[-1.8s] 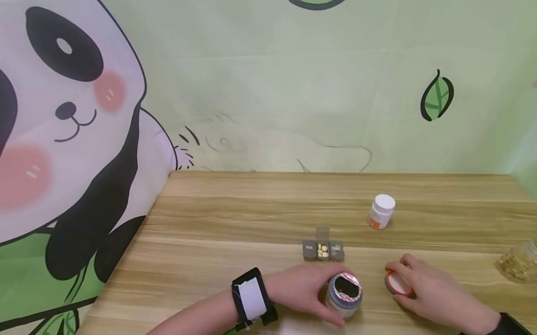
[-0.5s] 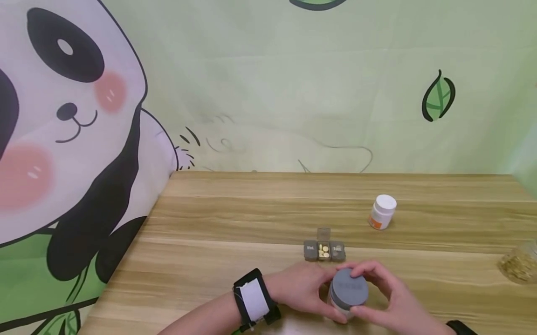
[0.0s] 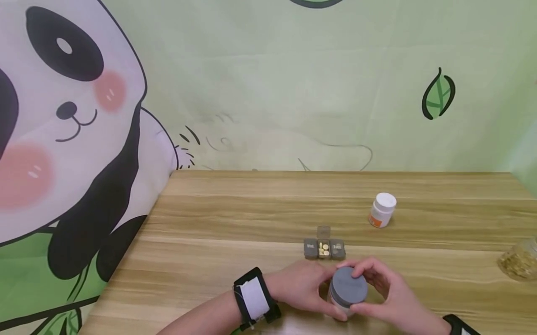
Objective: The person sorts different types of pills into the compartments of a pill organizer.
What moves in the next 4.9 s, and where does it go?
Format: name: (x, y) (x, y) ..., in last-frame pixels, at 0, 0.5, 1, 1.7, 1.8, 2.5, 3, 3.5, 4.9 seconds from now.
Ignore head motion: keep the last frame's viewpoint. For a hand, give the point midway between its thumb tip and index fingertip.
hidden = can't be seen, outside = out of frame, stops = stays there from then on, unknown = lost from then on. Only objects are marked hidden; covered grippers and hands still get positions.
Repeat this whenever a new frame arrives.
right hand: (342, 279) (329, 276) (334, 276) (334, 277) (332, 276) (330, 271) (338, 268) (323, 273) (336, 273)

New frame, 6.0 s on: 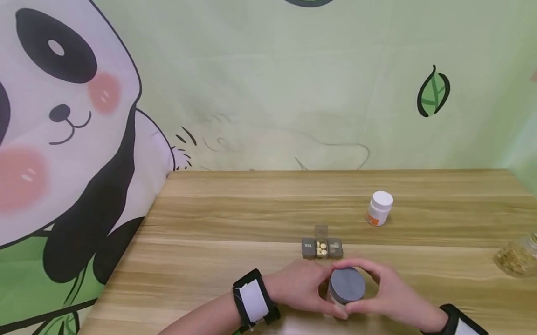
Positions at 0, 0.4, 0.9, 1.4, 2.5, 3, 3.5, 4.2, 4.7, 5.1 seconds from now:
large pill bottle with white and orange label: (339, 302) (332, 293) (340, 303) (339, 301) (396, 261) (411, 230) (413, 225) stops
gray screw cap: (347, 285) (345, 284) (348, 284) (348, 284) (407, 246) (420, 215) (422, 210) stops
left hand: (336, 286) (335, 284) (335, 287) (335, 290) (310, 263) (307, 258) (300, 240) stops
right hand: (329, 276) (318, 272) (332, 274) (329, 274) (384, 240) (398, 212) (393, 199) (315, 221) (312, 224) (314, 238)

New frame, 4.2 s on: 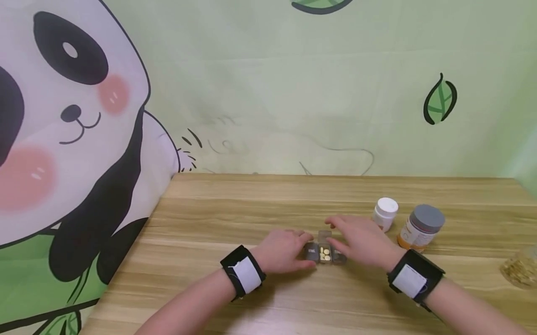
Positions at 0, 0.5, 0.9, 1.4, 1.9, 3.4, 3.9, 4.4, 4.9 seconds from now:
left hand: (307, 245) (307, 247) (306, 247) (306, 247) (305, 247) (304, 249) (303, 252) (303, 246) (303, 225)
right hand: (319, 227) (315, 230) (317, 244) (316, 255) (316, 255) (316, 249) stops

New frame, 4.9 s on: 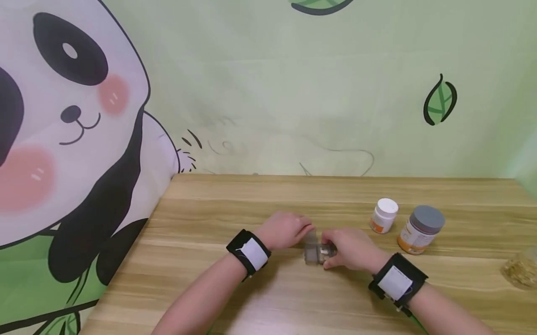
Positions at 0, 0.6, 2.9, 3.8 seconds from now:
clear jar of yellow capsules: (522, 270) (522, 270) hidden (483, 277)
left hand: (303, 225) (305, 217) (300, 261) (305, 261)

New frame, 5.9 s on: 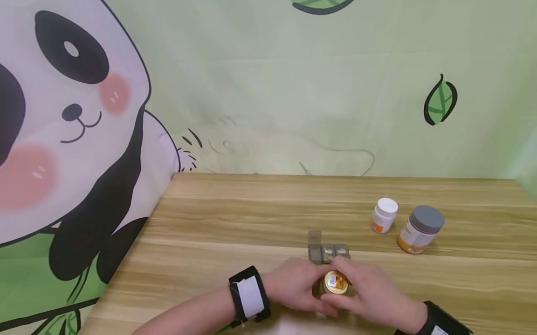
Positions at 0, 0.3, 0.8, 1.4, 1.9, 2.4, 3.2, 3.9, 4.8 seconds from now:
right hand: (318, 279) (316, 278) (337, 266) (320, 278) (326, 270) (322, 278) (318, 277) (324, 271) (318, 279)

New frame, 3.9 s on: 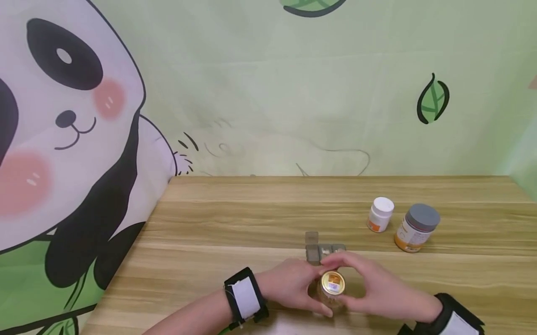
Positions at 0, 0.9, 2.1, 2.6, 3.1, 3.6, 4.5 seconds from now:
clear jar of yellow capsules: (331, 295) (330, 293) (331, 293) (332, 293) (332, 294) (332, 294) (345, 262)
gold jar lid: (333, 283) (333, 282) (379, 278) (376, 287) stops
left hand: (324, 287) (325, 286) (325, 289) (325, 288) (314, 281) (302, 247) (304, 249)
right hand: (321, 272) (315, 280) (362, 269) (360, 276) (344, 281) (320, 286) (330, 259)

